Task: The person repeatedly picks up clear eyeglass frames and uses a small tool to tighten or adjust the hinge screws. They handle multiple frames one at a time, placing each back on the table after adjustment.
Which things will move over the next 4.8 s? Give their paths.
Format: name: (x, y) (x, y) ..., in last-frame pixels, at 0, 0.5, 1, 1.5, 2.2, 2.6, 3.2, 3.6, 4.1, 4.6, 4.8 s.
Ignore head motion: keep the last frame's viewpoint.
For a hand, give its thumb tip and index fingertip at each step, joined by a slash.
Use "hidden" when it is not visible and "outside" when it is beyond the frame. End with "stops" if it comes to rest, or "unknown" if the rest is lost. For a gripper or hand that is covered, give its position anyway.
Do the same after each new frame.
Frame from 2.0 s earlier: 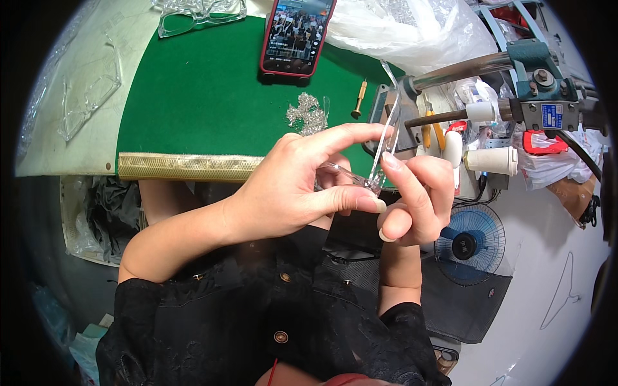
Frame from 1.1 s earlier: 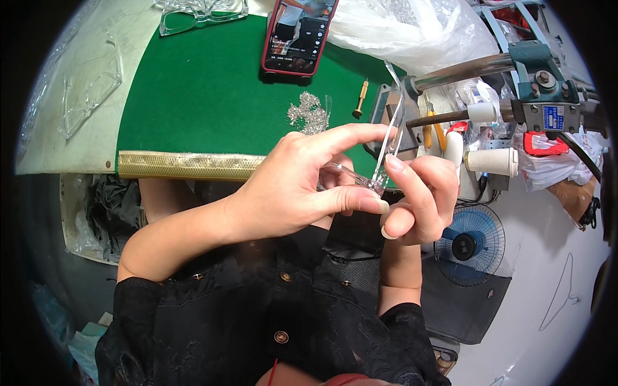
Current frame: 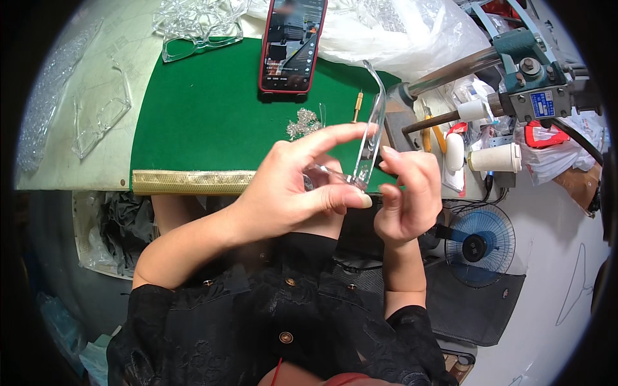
clear eyeglass frame: (355, 179) (315, 151) (325, 163) (351, 183) (363, 193) (362, 194) (402, 161) (463, 139) (468, 120) (468, 112) (469, 123)
press lever with red knob: (582, 144) (582, 144) (582, 144) (582, 144) (582, 144) (582, 144) (582, 144) (582, 144) (582, 144) (565, 196) (596, 152)
left hand: (349, 193)/(363, 124) (328, 171)/(326, 93) (337, 183)/(338, 106) (348, 206)/(360, 131) (359, 220)/(376, 145) (358, 217)/(373, 146) (389, 180)/(410, 125) (431, 149)/(437, 145) (448, 135)/(450, 132) (450, 133)/(452, 130) (440, 134)/(446, 125)
right hand: (375, 175)/(382, 150) (341, 163)/(346, 162) (338, 160)/(346, 162) (384, 162)/(387, 164) (375, 181)/(384, 176) (369, 189)/(380, 179) (407, 174)/(409, 144) (471, 142)/(466, 121) (483, 126)/(480, 124) (562, 182)/(561, 186) (583, 167)/(586, 155)

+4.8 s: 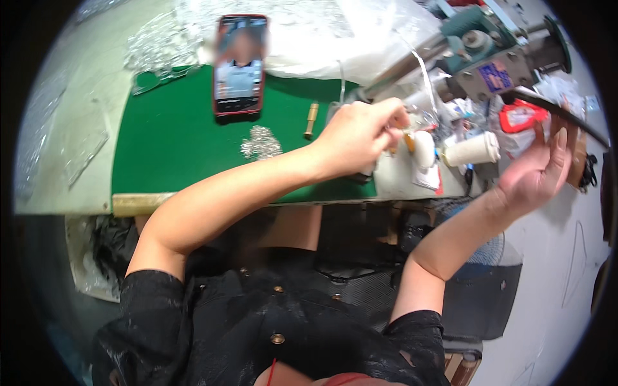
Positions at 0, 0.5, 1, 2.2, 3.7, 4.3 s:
clear eyeglass frame: (421, 118) (113, 207) (120, 172) (154, 183) (286, 220) (283, 218)
left hand: (391, 134)/(396, 124) (62, 137)/(61, 108) (121, 178)/(130, 118) (154, 188)/(161, 122) (304, 243)/(301, 170) (300, 243)/(300, 169)
right hand: (559, 139)/(562, 125) (312, 181)/(309, 167) (300, 189)/(293, 174) (293, 175)/(301, 175) (289, 205)/(302, 194) (285, 208)/(304, 193)

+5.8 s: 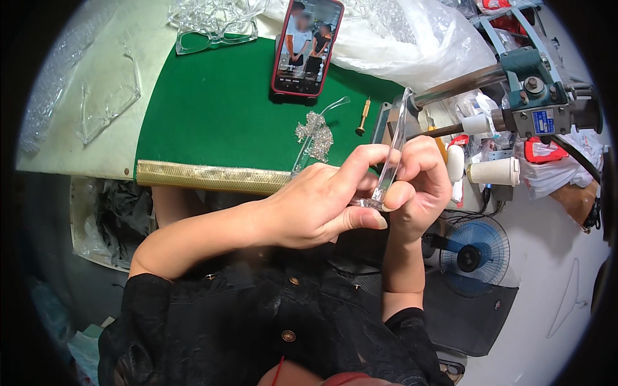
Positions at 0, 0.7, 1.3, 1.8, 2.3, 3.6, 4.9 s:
clear eyeglass frame: (367, 202) (416, 167) (466, 141) (465, 136) (449, 123) hidden (116, 97)
left hand: (383, 232)/(382, 152) (416, 180)/(421, 142) (444, 153)/(435, 146) (451, 146)/(441, 141) (430, 139)/(424, 134) outside (268, 175)/(255, 103)
right hand: (374, 200)/(399, 173) (427, 166)/(423, 143) (481, 141)/(475, 136) (591, 204)/(597, 172) (558, 179)/(572, 167) (356, 182)/(357, 169) (340, 169)/(341, 164)

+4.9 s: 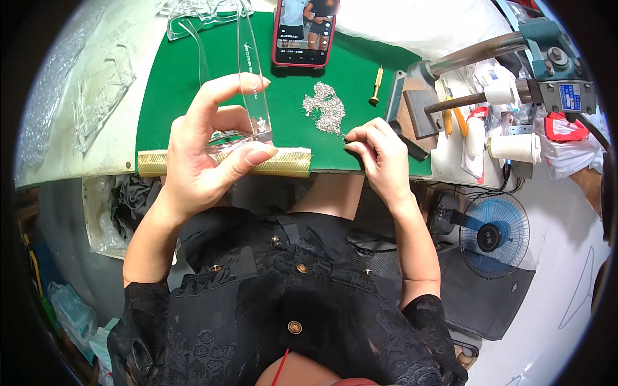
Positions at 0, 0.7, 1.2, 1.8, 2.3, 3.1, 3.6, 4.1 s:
clear eyeglass frame: (237, 143) (238, 141) (237, 147) (267, 160) (269, 165) (272, 166) (367, 190) (369, 188)
left hand: (269, 154)/(251, 77) (271, 158)/(255, 80) (266, 166)/(250, 86) (296, 192)/(288, 104) (300, 189)/(291, 109) (303, 190)/(295, 109) (369, 204)/(389, 134) (375, 206)/(395, 139)
right hand: (354, 143)/(355, 137) (351, 144)/(356, 140) (351, 147)/(358, 145) (350, 145)/(358, 143) (352, 145)/(360, 144) (348, 144)/(357, 143) (389, 175)/(399, 168) (385, 188)/(399, 170)

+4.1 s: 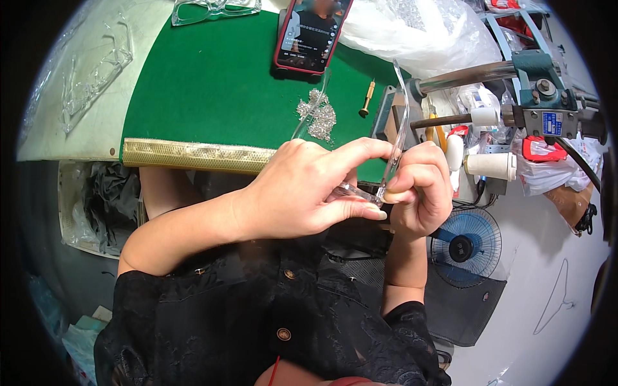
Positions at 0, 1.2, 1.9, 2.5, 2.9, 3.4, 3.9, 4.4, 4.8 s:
clear eyeglass frame: (361, 194) (361, 191) (369, 177) (464, 127) (474, 122) (480, 114) (227, 117) (161, 101) (180, 101)
press lever with red knob: (583, 167) (583, 167) (583, 167) (583, 167) (583, 167) (579, 188) (582, 163) stops
left hand: (364, 211)/(389, 150) (364, 209)/(382, 148) (376, 191)/(397, 130) (442, 140)/(448, 134) (454, 130)/(456, 129) (455, 125)/(459, 123) (178, 64)/outside (158, 85)/(192, 35) (177, 84)/(197, 34)
right hand: (379, 194)/(391, 179) (385, 183)/(392, 174) (407, 175)/(388, 163) (477, 133)/(472, 126) (538, 156)/(540, 145) (584, 212)/(586, 194) (339, 158)/(342, 152) (342, 152)/(342, 149) (334, 152)/(341, 149)

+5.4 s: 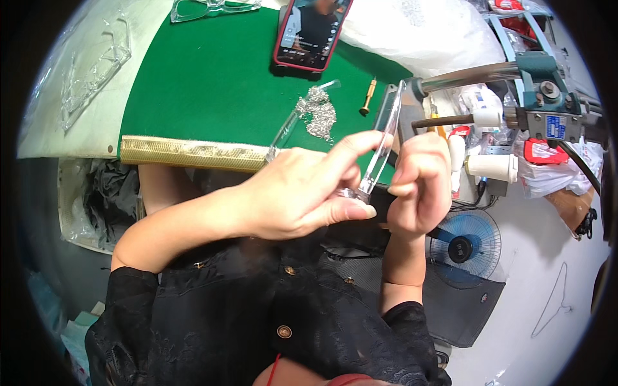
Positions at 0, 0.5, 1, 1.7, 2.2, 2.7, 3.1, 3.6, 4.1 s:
clear eyeglass frame: (351, 194) (363, 194) (365, 195) (368, 193) (371, 191) (372, 192) (372, 191) (372, 192) (380, 179)
left hand: (367, 218)/(373, 131) (373, 219)/(386, 134) (378, 220)/(391, 136) (384, 216)/(392, 138) (382, 211)/(393, 135) (386, 213)/(393, 134) (390, 213)/(395, 135) (383, 216)/(396, 129) (396, 199)/(397, 120)
right hand: (385, 178)/(394, 173) (375, 184)/(392, 174) unknown

